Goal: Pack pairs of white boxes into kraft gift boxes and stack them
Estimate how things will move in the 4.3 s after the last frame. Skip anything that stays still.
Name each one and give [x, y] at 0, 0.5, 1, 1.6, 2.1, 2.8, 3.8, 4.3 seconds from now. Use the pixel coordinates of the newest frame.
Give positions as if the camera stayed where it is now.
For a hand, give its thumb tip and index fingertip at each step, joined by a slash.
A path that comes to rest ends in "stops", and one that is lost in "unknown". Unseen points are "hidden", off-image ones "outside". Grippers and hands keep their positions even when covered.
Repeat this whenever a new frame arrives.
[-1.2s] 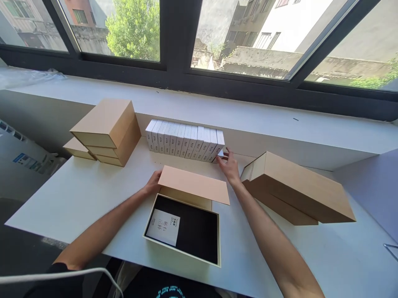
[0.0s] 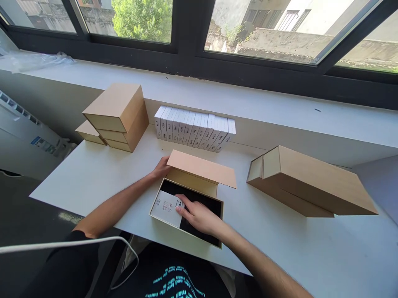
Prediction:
small white box: [229, 131] [229, 131] [232, 133] [250, 133] [203, 216] [204, 226] stops
small white box: hidden hidden hidden [222, 146] [222, 146] [222, 146] [228, 146] [233, 198]
right hand: [177, 207]/[176, 196] [250, 157]/[248, 158] [234, 130]/[235, 125] [260, 131]/[260, 126] [189, 217]/[190, 219] [212, 191]/[208, 194] [233, 146]/[235, 144] [254, 205]/[254, 193]

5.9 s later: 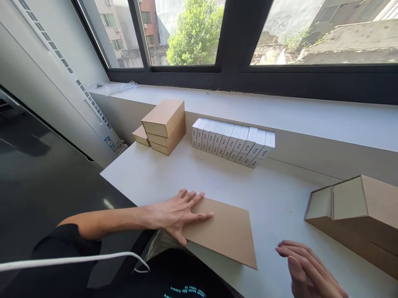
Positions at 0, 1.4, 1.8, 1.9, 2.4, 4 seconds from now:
kraft gift box: [215, 232] [141, 128] [140, 126] [139, 126] [140, 127] [143, 129]
left hand: [184, 248]/[212, 214] [128, 124]/[136, 126] [128, 124]/[136, 127] [129, 123]/[136, 126] [138, 125]/[142, 129] [130, 129]/[142, 132]

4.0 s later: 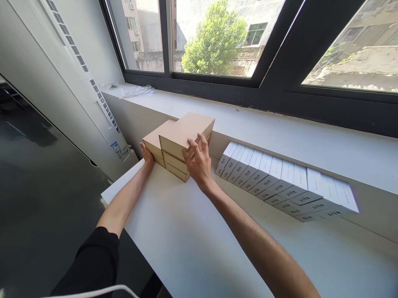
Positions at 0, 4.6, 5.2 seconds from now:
kraft gift box: [154, 143] [153, 156] [153, 156]
kraft gift box: [187, 135] [163, 134] [163, 134]

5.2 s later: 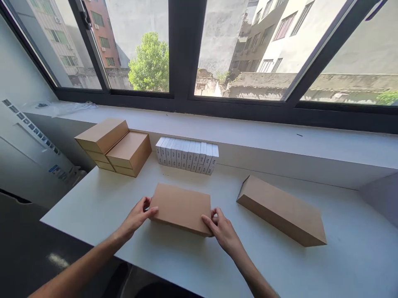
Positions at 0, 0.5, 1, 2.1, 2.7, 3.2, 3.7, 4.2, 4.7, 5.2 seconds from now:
kraft gift box: [182, 209] [191, 227] [188, 214] stops
small white box: [215, 156] [215, 156] [214, 154] [180, 215] [160, 204] stops
small white box: hidden hidden hidden [209, 167] [209, 167] [224, 168] [200, 212] [196, 232] stops
left hand: [160, 206]/[154, 206] [157, 206]/[160, 193] [176, 177]/[176, 176] stops
right hand: [204, 213]/[213, 220] [220, 210]/[219, 222] [216, 155]/[219, 152] [191, 211]/[190, 214] [221, 160]/[222, 168] [229, 169]/[232, 168] [208, 202]/[209, 202] [209, 223]/[201, 217] [197, 204]/[194, 207] [207, 156]/[211, 150]

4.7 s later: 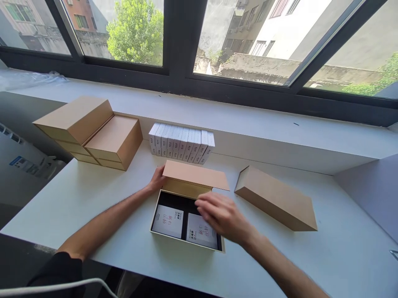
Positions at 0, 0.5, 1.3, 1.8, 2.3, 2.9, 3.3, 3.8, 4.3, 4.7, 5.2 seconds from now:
small white box: [210, 143] [212, 142] [179, 212] [168, 219] stops
small white box: hidden hidden [204, 141] [204, 141] [204, 141] [207, 143] [204, 143] [202, 142] [210, 143] [213, 158] [205, 225]
right hand: [203, 204]/[198, 206] [210, 146]/[213, 138] [189, 201]/[185, 199] [179, 206]/[174, 204] [204, 154]/[207, 149] [208, 155]/[211, 152] [210, 149]/[209, 145] [204, 152]/[207, 149] [208, 156]/[202, 154] [214, 150]/[210, 152] [216, 208]/[211, 210]

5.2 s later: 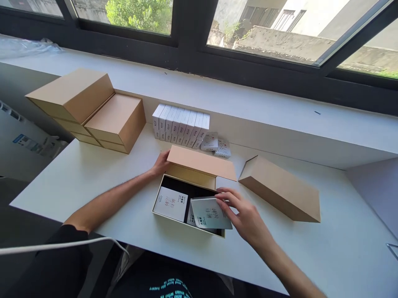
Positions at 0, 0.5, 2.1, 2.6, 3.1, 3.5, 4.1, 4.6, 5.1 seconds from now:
kraft gift box: [193, 195] [192, 192] [194, 202] [117, 118] [115, 105] stops
kraft gift box: [281, 189] [281, 189] [281, 189] [281, 189] [281, 189] [281, 189] [281, 189] [197, 206] [201, 220]
small white box: [211, 214] [200, 217] hidden hidden hidden hidden hidden hidden hidden
left hand: [177, 157]/[178, 155] [177, 157]/[178, 154] [174, 225]/[190, 184] [109, 144]/[96, 107] [106, 147]/[111, 152] [147, 188]/[142, 191] [166, 198]/[160, 201] [162, 198]/[154, 198] [161, 202]/[165, 191]
right hand: [223, 197]/[218, 199] [202, 212]/[195, 208] unknown

